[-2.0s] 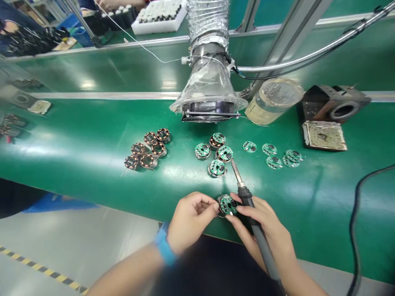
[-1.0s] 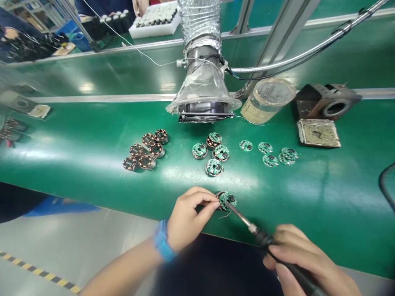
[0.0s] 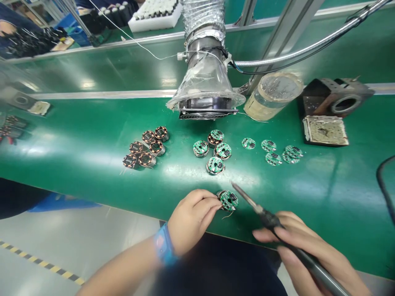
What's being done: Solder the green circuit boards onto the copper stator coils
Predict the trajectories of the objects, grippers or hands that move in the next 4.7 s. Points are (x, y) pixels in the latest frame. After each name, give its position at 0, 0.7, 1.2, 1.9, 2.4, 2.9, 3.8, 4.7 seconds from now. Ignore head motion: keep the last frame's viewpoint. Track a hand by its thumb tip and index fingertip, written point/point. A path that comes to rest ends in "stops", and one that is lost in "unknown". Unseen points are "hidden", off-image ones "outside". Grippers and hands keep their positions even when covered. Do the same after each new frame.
soldering iron: (270, 220) (252, 190) (252, 189) (266, 234) (262, 229) (276, 216) (250, 192) (272, 137)
copper stator with green board: (228, 201) (230, 199) (229, 198) (229, 198) (229, 197) (229, 198) (232, 198) (221, 178)
copper stator coil: (157, 147) (157, 147) (157, 147) (157, 147) (157, 147) (157, 147) (157, 147) (230, 215)
left hand: (218, 206)/(224, 203) (226, 209)/(221, 202) (220, 208)/(228, 202) (218, 200)/(219, 207) (217, 200)/(219, 203) (217, 200)/(220, 204) (228, 200)/(239, 203) (227, 225)/(234, 219)
right hand: (276, 243)/(270, 233) (233, 209)/(238, 204) (233, 211)/(238, 202) (281, 251)/(276, 241) (276, 245)/(272, 238) (281, 234)/(277, 222) (236, 211)/(244, 211) (248, 149)/(251, 148)

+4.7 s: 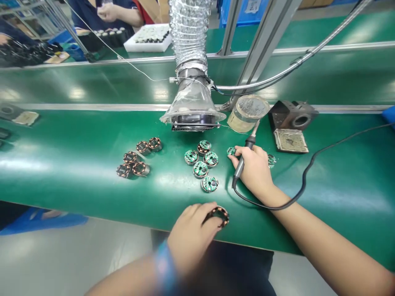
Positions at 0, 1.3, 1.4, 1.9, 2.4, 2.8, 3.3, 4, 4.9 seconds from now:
soldering iron: (249, 146) (255, 212) (252, 226) (251, 240) (262, 240) (240, 198) (244, 196) (264, 226) (265, 222)
copper stator coil: (218, 217) (221, 211) (221, 211) (221, 211) (221, 211) (218, 207) (220, 204) (222, 207) (222, 207)
round green circuit board: (232, 152) (222, 208) (223, 208) (223, 207) (222, 207) (222, 206) (226, 203) stops
left hand: (215, 226)/(222, 221) (211, 210)/(212, 210) (211, 208)/(214, 214) (210, 208)/(213, 213) (209, 208)/(214, 214) (207, 204)/(211, 203) (218, 214)/(226, 213) (215, 207)/(216, 212) (216, 207)/(215, 211)
right hand: (231, 156)/(233, 156) (259, 234)/(256, 213) (265, 253)/(253, 224) (267, 258)/(258, 249) (278, 258)/(268, 246) (228, 218)/(228, 216) (229, 216)/(231, 211) (271, 243)/(269, 231) (262, 234)/(256, 222)

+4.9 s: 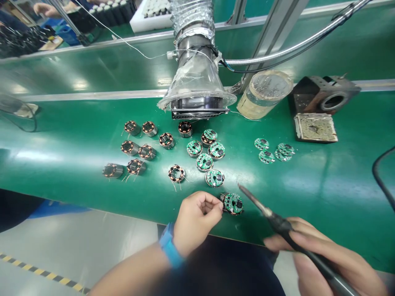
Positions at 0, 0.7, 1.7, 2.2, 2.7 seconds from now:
soldering iron: (281, 226) (255, 197) (280, 253) (280, 254) (293, 227)
copper stator coil: (229, 204) (236, 209) stops
round green circuit board: (233, 202) (239, 207) stops
left hand: (222, 205)/(221, 208) (228, 200)/(233, 197) (229, 208)/(232, 206) stops
right hand: (276, 238)/(270, 226) (242, 217)/(250, 212) (295, 273)/(294, 271) (294, 274)/(293, 271) (285, 241)/(279, 233)

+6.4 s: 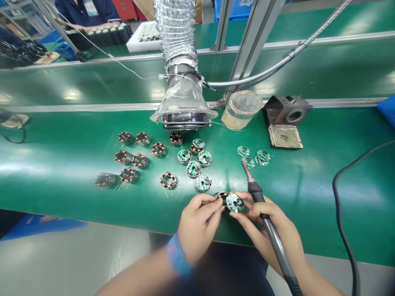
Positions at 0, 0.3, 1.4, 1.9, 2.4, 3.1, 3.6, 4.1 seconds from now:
soldering iron: (256, 193) (241, 196) (263, 171) (240, 198) (259, 208) (241, 233) (244, 237) hidden
copper stator coil: (225, 200) (221, 201) (206, 175) stops
round green circuit board: (235, 202) (225, 202) (209, 174) stops
copper stator coil: (168, 180) (168, 180) (215, 209) (215, 208) (212, 207) stops
round green circuit board: (249, 162) (249, 162) (241, 180) (218, 207) stops
left hand: (221, 208)/(227, 201) (217, 211)/(229, 206) (196, 218)/(201, 216) (207, 208)/(212, 205) (201, 208)/(203, 207) (205, 206)/(205, 209) stops
right hand: (237, 215)/(249, 217) (230, 215)/(230, 214) (242, 188)/(252, 186) (219, 213)/(226, 212) (244, 222)/(240, 215) (255, 249)/(248, 243) (257, 250)/(249, 245) unknown

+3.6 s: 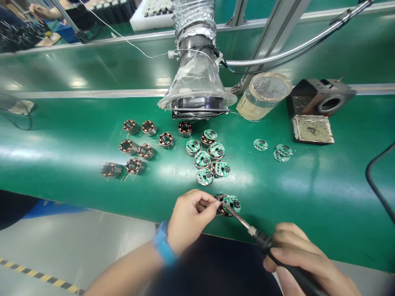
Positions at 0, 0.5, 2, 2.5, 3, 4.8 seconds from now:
soldering iron: (264, 242) hidden (274, 239) (272, 229) (269, 220) hidden

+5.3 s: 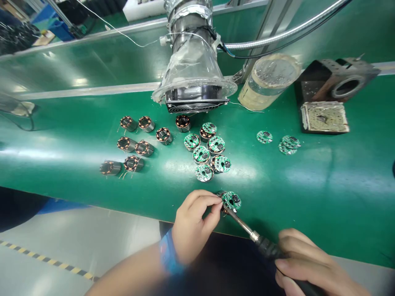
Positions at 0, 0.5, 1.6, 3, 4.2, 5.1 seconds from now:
soldering iron: hidden hidden (245, 186) (243, 196) (253, 234) hidden
copper stator coil: (226, 203) (227, 203) (223, 191) (210, 171) stops
round green circuit board: (231, 201) (232, 202) (225, 189) (210, 169) stops
copper stator coil: (164, 136) (164, 136) (164, 136) (215, 199) stops
round green circuit board: (264, 137) (264, 137) (264, 137) (221, 204) (219, 198) (218, 198)
left hand: (217, 204)/(224, 201) (216, 204)/(224, 202) (172, 167)/(173, 151) (205, 210)/(213, 211) (207, 204)/(207, 207) (208, 204)/(207, 207)

